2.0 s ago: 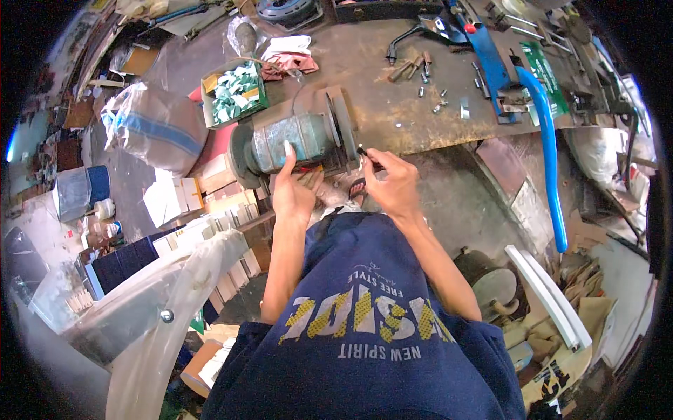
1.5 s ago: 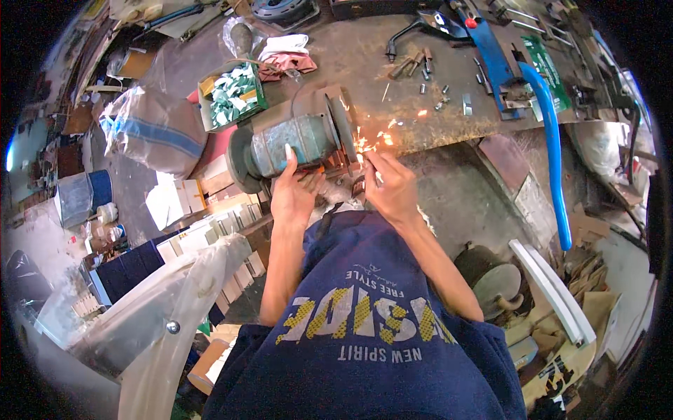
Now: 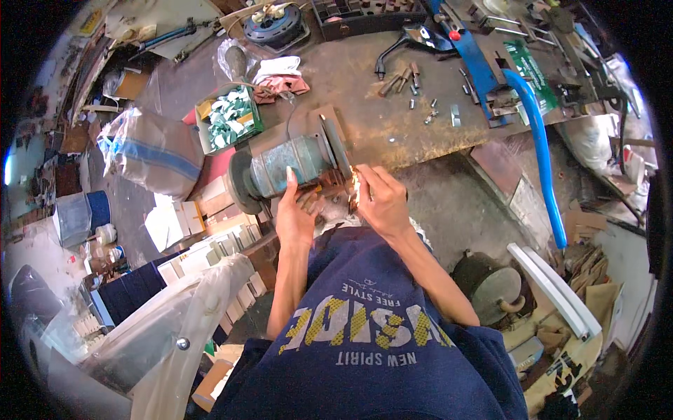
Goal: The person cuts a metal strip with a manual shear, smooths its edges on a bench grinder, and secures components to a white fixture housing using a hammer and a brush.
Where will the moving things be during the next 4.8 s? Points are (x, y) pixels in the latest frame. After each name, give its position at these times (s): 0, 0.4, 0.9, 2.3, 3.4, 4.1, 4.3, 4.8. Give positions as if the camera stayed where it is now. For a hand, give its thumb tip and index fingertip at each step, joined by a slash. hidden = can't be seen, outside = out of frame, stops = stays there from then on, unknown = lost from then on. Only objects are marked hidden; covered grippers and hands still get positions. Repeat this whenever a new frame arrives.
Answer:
small dark metal piece: (354, 171) (434, 208) (510, 354) (468, 389) (459, 393) stops
wooden block wrapped in black tape: hidden hidden hidden (327, 389) (402, 414) (392, 408) (380, 399) (412, 402)
left hand: (289, 175)/(304, 178) (337, 231)/(339, 224) (415, 283)/(417, 272) (468, 385)/(469, 385) (462, 384)/(461, 391) stops
right hand: (361, 182)/(362, 167) (430, 221)/(439, 213) (495, 352)/(508, 354) (326, 381)/(314, 393) (404, 411)/outside outside outside/(358, 418) (408, 407)/(399, 398)

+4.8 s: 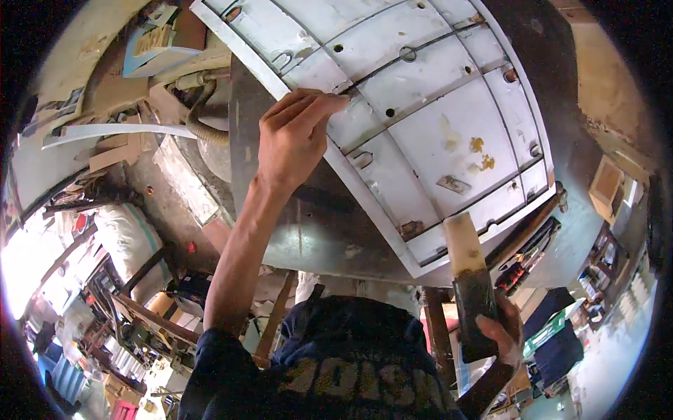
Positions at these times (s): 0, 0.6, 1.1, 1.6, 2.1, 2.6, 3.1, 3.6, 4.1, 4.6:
wooden block wrapped in black tape: (471, 286) (422, 159) (413, 162) (396, 158) (436, 132) (473, 104) stops
pliers with red and black taped handles: (523, 262) (523, 262) (523, 262) (523, 262) (523, 262) (519, 257) (523, 282) (494, 176) (471, 110) (472, 139)
left hand: (326, 108)/(340, 102) (321, 109)/(330, 69) (315, 111)/(294, 62) (226, 164)/(216, 157) (226, 158)/(230, 150) (217, 175)/(212, 162) (222, 163)/(234, 164) (229, 166)/(245, 171) (222, 164)/(224, 160) (346, 104)/(340, 69)
right hand: (475, 322)/(475, 302) (421, 216)/(449, 172) (412, 219)/(442, 173) (404, 217)/(430, 170) (422, 188)/(462, 153) (506, 270)/(529, 250) (516, 310)/(526, 291) (543, 181)/(553, 141) (606, 149)/(553, 19) (440, 131)/(469, 117)

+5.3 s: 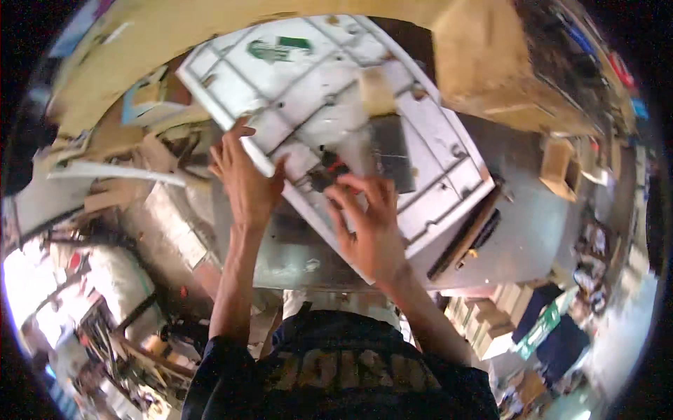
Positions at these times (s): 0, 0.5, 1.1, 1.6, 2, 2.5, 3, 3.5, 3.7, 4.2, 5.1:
small dark metal piece: hidden hidden hidden (286, 273) (286, 274) (286, 274) (288, 273) (289, 273) (285, 280) (304, 307) (284, 142)
pliers with red and black taped handles: (332, 176) (351, 200) stops
hammer with wooden handle: (466, 234) (466, 234) (466, 234) (468, 232) (518, 209) (338, 280) (324, 274) (487, 234) (500, 223) (474, 225) (474, 225)
left hand: (279, 159)/(245, 121) (286, 160)/(246, 104) (280, 200)/(262, 173) (285, 277)/(281, 267) (284, 280)/(246, 282) (297, 269)/(259, 267) (294, 271)/(259, 269) (294, 278)/(284, 265) (287, 281)/(288, 281) (300, 298)/(314, 294) (271, 165)/(264, 143)
right hand: (335, 212)/(333, 192) (301, 150)/(303, 142) (314, 191)/(314, 179) (467, 228)/(493, 211) (505, 218)/(508, 207) (345, 301)/(350, 289) (332, 294)/(338, 283) (478, 250)/(485, 245) (493, 234)/(505, 227) (317, 320)/(318, 308) (311, 135)/(293, 136)

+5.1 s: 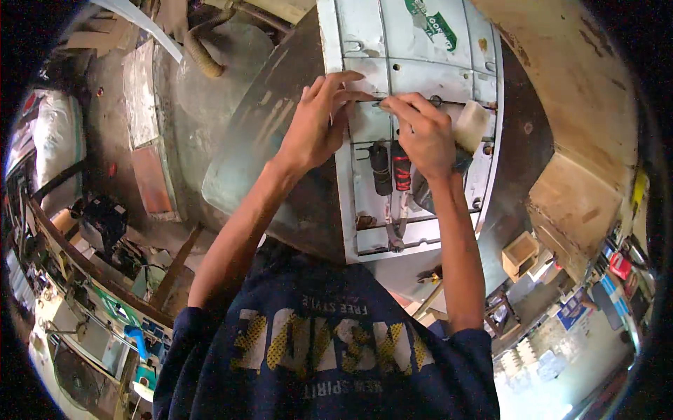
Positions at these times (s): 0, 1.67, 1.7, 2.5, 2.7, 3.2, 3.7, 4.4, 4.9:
wooden block wrapped in black tape: (463, 145) (441, 130) (436, 130) (558, 196) (432, 152) (467, 167) (409, 280) (494, 195) (494, 195)
white board with metal rules: (415, 121) (415, 121) (415, 121) (415, 121) (415, 121) (415, 121) (413, 118) (402, 89) (402, 89)
left hand: (343, 107)/(361, 85) (251, 56)/(247, 66) (252, 56)/(248, 68) (250, 57)/(247, 75) (251, 57)/(248, 76) (246, 65)/(244, 80) outside (168, 120)/(173, 106) (229, 250)/(227, 248)
right hand: (400, 112)/(387, 100) (416, 125)/(450, 100) (406, 121)/(445, 91) (546, 189)/(565, 122) (433, 140)/(453, 98) (429, 156)/(455, 139) (429, 266)/(425, 251) (373, 175)/(389, 158) (307, 230)/(312, 206)

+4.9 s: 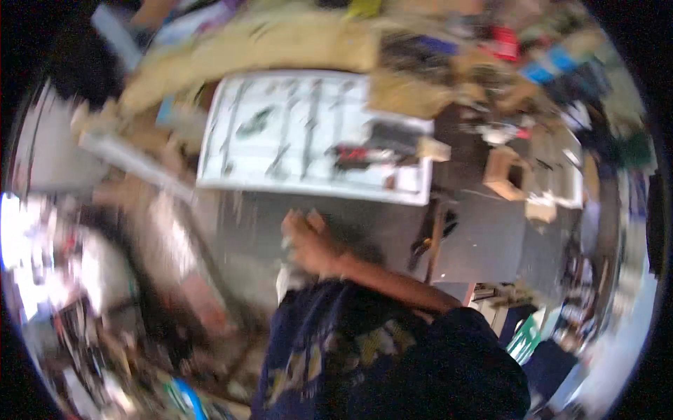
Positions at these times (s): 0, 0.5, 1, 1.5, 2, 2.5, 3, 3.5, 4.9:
long dark metal strip: hidden (269, 201) (189, 295) (196, 369) outside outside outside outside outside
left hand: (275, 323)/(275, 324) (262, 306)/(261, 305) (200, 302)/(180, 282) (208, 372)/(213, 367) (331, 418)/outside outside outside stops
right hand: (294, 248)/(289, 228) (289, 208)/(292, 201) (189, 276)/(170, 249) (188, 369)/(191, 368) outside outside outside outside outside

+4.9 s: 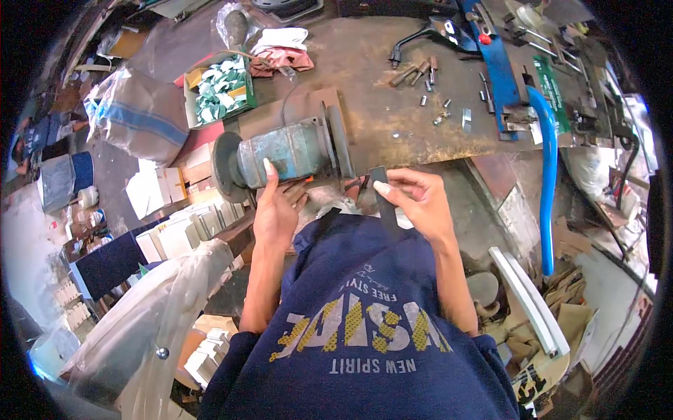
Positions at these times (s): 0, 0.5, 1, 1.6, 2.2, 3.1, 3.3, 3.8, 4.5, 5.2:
long dark metal strip: (384, 199) (375, 187) (359, 187) (479, 167) (543, 101) (496, 23) stops
long blue lever handle: (549, 173) (549, 173) (549, 173) (549, 173) (525, 162) (526, 159) (521, 168) (520, 167) (518, 168) (510, 171)
left hand: (267, 168)/(293, 170) (268, 170)/(294, 169) (270, 170)/(293, 174) (441, 179)/(435, 160) (547, 94)/(540, 89) (487, 22)/(493, 18) (490, 20)/(495, 19) (489, 21)/(494, 19) (488, 22)/(495, 21) (494, 26)/(494, 24)
right hand: (382, 186)/(380, 177) (372, 188)/(372, 177) (359, 190)/(358, 185) (477, 151)/(475, 131) (543, 177)/(535, 174) (556, 184)/(555, 201) (549, 195)/(544, 207) (548, 194)/(544, 202) (545, 198)/(540, 205) (535, 203)/(530, 209)

